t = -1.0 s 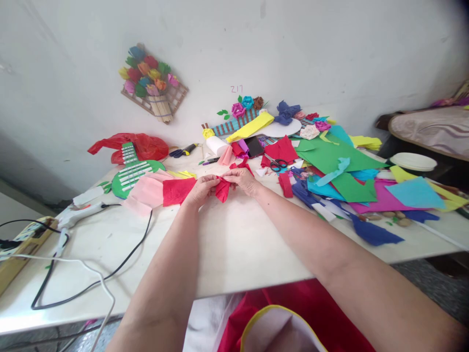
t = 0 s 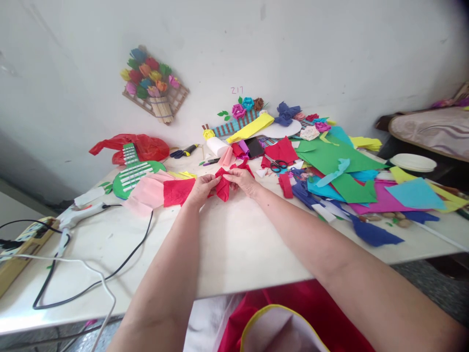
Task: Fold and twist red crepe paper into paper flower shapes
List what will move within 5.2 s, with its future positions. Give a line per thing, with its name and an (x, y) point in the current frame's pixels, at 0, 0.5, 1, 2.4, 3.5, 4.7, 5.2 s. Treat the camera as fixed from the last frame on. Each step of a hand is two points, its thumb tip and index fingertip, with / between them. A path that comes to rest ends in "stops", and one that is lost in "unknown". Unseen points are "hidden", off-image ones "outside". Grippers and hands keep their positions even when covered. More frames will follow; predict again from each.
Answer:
red crepe paper piece: (223, 184) (222, 180) (221, 179) (221, 178) (223, 179) (224, 173) (226, 175)

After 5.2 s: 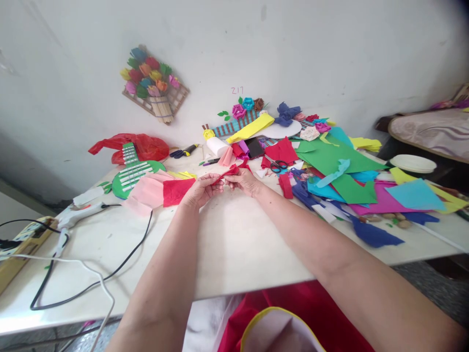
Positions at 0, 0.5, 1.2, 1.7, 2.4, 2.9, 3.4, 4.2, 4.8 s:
left hand: (218, 179)/(219, 177) (223, 178)/(221, 176) stops
right hand: (225, 178)/(225, 177) (228, 174)/(230, 177) stops

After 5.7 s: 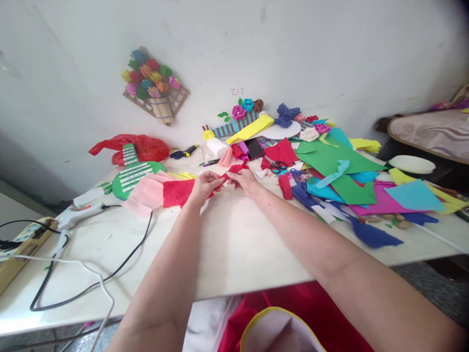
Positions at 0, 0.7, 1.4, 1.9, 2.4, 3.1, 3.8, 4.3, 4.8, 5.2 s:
left hand: (226, 179)/(218, 178) (225, 178)/(218, 188) (225, 178)/(218, 175) (227, 179)/(219, 184) (228, 183)/(223, 187) stops

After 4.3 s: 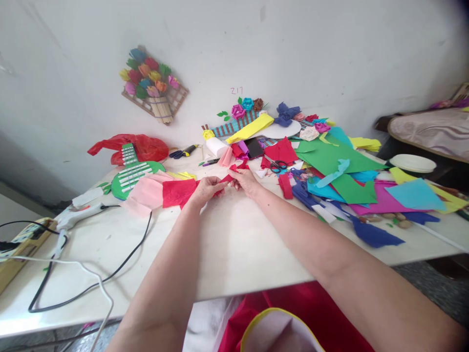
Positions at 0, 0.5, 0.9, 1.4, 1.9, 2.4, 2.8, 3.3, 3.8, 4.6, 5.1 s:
red crepe paper piece: (226, 180) (225, 182) (226, 181) (224, 176) (224, 175) (222, 173) (224, 174) (238, 159) (240, 168) stops
red crepe paper square: (180, 194) (180, 194) (180, 194) (180, 194) (180, 194) (180, 194) (180, 194) (180, 194) (180, 194) (197, 190) (197, 190)
left hand: (229, 182)/(223, 188) (230, 185)/(224, 190) (230, 184)/(224, 190) (222, 175)/(217, 182) (220, 173)/(217, 181) (210, 167)/(214, 177) (215, 171)/(213, 179) (201, 166)/(202, 171) (199, 167)/(201, 171) (180, 170)/(186, 172) (181, 172)/(186, 174)
right hand: (228, 170)/(230, 178) (224, 178)/(229, 185) (224, 177)/(229, 184) (227, 170)/(230, 178) (230, 167)/(232, 176) (232, 168)/(235, 175) (230, 171)/(233, 176) (247, 163)/(249, 166) (245, 165)/(245, 165) (218, 191)/(215, 193) (214, 196)/(210, 195)

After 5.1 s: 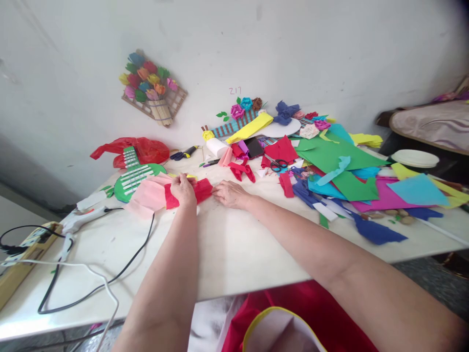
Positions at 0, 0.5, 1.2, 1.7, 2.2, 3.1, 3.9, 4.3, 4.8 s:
red crepe paper square: (198, 191) (204, 178) (207, 177) (214, 181) (218, 189) (224, 193) stops
left hand: (182, 174)/(187, 175) (186, 179)/(190, 181) (203, 171)/(209, 172) (209, 178)/(202, 168) unknown
right hand: (215, 197)/(211, 196) (220, 182)/(213, 166) (222, 179)/(212, 163) (230, 165)/(228, 165) (223, 178)/(229, 181) (228, 183)/(228, 181) (229, 183)/(227, 178) (231, 183)/(226, 178) (234, 182)/(227, 181)

